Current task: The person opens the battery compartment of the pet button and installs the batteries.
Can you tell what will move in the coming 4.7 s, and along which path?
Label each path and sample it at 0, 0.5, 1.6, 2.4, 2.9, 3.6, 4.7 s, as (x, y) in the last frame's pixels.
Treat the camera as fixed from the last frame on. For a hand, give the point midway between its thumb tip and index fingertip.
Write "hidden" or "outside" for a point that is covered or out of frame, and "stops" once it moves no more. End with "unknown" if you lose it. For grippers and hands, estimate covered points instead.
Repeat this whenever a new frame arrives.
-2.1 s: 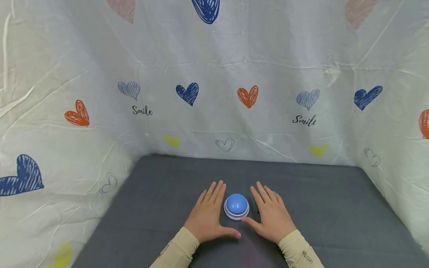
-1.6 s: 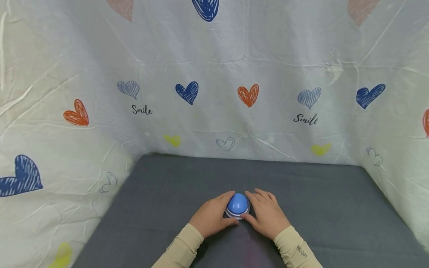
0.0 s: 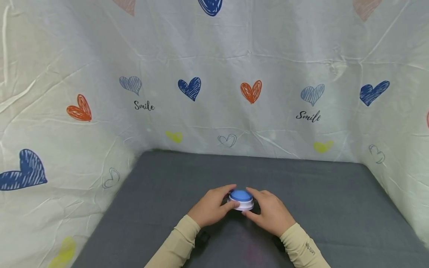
left hand: (225, 191) (227, 193) (226, 203) stops
right hand: (232, 197) (233, 195) (232, 197) (226, 205) (227, 209) (225, 211) (231, 212)

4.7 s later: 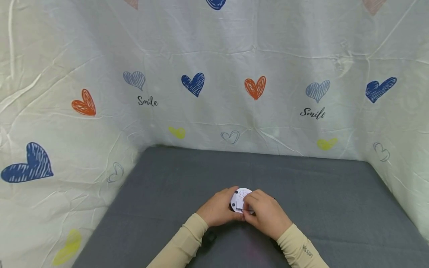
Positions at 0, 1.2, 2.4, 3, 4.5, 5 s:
white battery cover: (242, 205) hidden (293, 205) stops
orange and black battery: hidden (269, 197) (247, 203) stops
right hand: (233, 207) (263, 197) (237, 202) (237, 197) (240, 199) (243, 195)

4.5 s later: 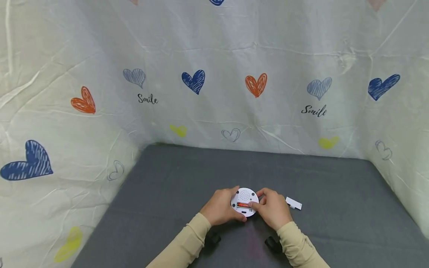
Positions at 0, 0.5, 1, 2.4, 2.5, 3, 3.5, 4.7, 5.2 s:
orange and black battery: hidden hidden (267, 203) (252, 199) (250, 200) (245, 202) stops
right hand: (240, 198) (243, 194) (252, 199) (236, 199) (234, 201) (229, 204) (230, 195) (230, 194) (234, 194)

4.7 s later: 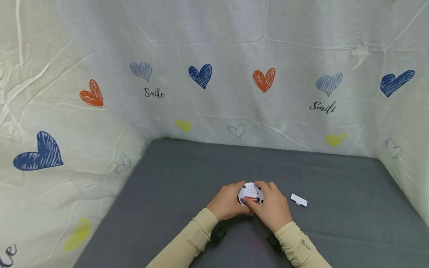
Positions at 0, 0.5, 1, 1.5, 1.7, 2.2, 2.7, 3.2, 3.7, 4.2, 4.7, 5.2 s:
white battery cover: (299, 200) (299, 200) (297, 199) (296, 198) (295, 197) (282, 197) (251, 204) (247, 200) (250, 202) (250, 202) (251, 202) (251, 199)
right hand: (236, 189) (239, 189) (257, 189) (280, 200) (281, 200) (268, 199) (241, 207) (238, 204) (243, 191) (244, 192) (245, 193) (246, 189)

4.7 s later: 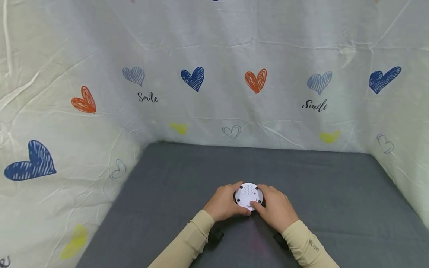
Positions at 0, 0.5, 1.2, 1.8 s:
right hand: (241, 193) (242, 189) (245, 193) (245, 204)

